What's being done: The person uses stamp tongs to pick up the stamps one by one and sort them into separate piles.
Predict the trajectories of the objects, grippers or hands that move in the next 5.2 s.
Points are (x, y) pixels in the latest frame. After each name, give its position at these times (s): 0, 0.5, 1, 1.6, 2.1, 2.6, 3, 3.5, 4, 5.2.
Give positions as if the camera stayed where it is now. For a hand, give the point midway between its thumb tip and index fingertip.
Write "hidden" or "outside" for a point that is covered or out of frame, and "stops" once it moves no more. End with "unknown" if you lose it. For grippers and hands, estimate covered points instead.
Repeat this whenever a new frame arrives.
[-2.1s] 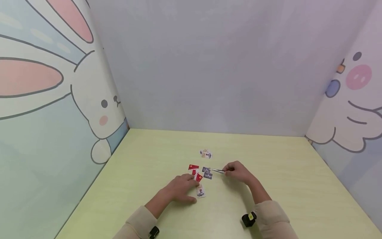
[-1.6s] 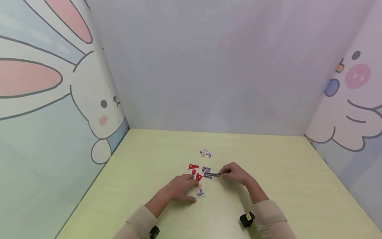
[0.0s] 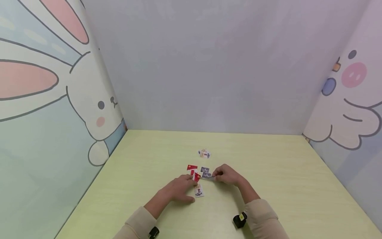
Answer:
metal stamp tongs: (209, 178) (211, 178) (215, 174) (224, 173) (231, 171) (237, 168) (239, 163) (238, 160) stops
red and white stamp: (196, 177) (198, 176) (202, 173) (211, 171) (218, 168) (225, 164) (227, 159) (226, 155) stops
left hand: (196, 195) (198, 193) (202, 194) (205, 192) (206, 189) stops
right hand: (215, 181) (217, 181) (222, 179) (230, 178) (238, 176) (244, 173) (246, 168) (245, 164) stops

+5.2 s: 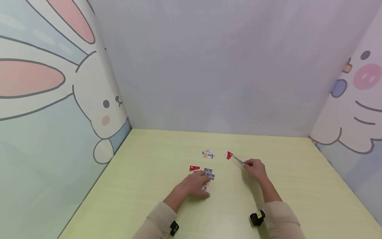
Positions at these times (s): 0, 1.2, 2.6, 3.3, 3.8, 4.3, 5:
metal stamp tongs: (239, 161) (233, 176) (223, 181) (229, 182) (237, 181) (244, 178) (257, 173)
dark blue stamp: (211, 177) (211, 177) (212, 177) (217, 175) (224, 173) (232, 170) (245, 165)
left hand: (211, 190) (212, 191) (211, 192) (212, 194) (209, 195) (205, 196) (200, 190)
right hand: (247, 167) (241, 181) (232, 186) (237, 188) (245, 187) (253, 184) (266, 180)

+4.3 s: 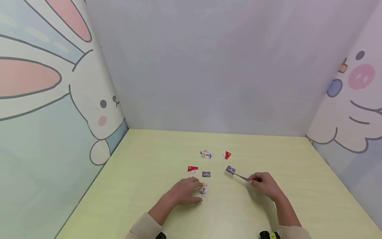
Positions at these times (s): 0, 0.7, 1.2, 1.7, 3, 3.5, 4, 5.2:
metal stamp tongs: (242, 177) (255, 173) (259, 170) (261, 167) (262, 169) (256, 172) (250, 171) (230, 172)
dark blue stamp: (230, 170) (243, 164) (248, 162) (251, 159) stops
left hand: (203, 196) (198, 190) (194, 186) stops
right hand: (252, 184) (264, 179) (269, 177) (271, 174) (273, 177) (267, 179) (259, 177) (239, 177)

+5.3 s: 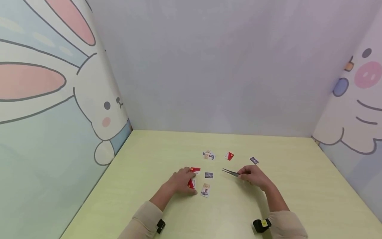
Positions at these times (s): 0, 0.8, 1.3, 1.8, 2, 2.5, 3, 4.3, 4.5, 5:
metal stamp tongs: (231, 173) (219, 173) (212, 174) (208, 173) (207, 173) (207, 172) (206, 173) (217, 173) (221, 174) (226, 173)
red and white stamp: (196, 171) (196, 171) (196, 171) (196, 171) (196, 171) (196, 171) (194, 170) (205, 168) (208, 168) (214, 167)
left hand: (196, 187) (197, 186) (197, 187) (197, 187) (197, 187) (197, 187) (197, 187) (204, 190) (207, 191) (210, 192)
right hand: (239, 178) (226, 178) (219, 178) (215, 178) (213, 178) (214, 177) (212, 177) (225, 179) (228, 179) (234, 180)

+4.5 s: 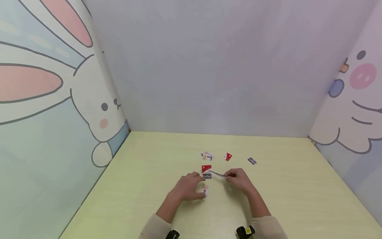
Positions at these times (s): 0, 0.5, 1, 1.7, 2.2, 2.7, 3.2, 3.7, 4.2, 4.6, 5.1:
metal stamp tongs: (219, 175) (225, 174) (230, 172) (238, 167) (238, 164) (237, 164) (237, 165) (240, 166) (240, 168) (237, 172) (230, 175)
red and white stamp: (207, 169) (213, 168) (219, 166) (228, 160) stops
right hand: (226, 180) (233, 180) (239, 179) (247, 174) (246, 170) (246, 170) (245, 173) (249, 174) (249, 177) (245, 179) (239, 181)

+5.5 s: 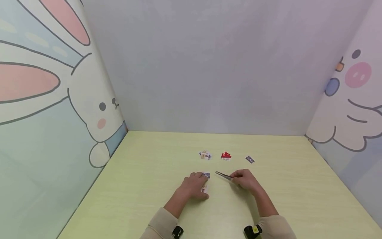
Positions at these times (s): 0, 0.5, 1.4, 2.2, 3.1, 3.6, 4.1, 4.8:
metal stamp tongs: (224, 175) (220, 177) (218, 179) (221, 179) (232, 179) (236, 179) (243, 176) (252, 173)
dark blue stamp: (207, 175) (207, 175) (206, 176) (209, 175) (220, 173) (224, 172) (231, 169) (240, 165)
left hand: (208, 190) (208, 190) (208, 191) (206, 196) (204, 200) (199, 201) (201, 207) (201, 207)
right hand: (233, 181) (228, 183) (226, 183) (229, 185) (241, 186) (246, 185) (252, 183) (261, 181)

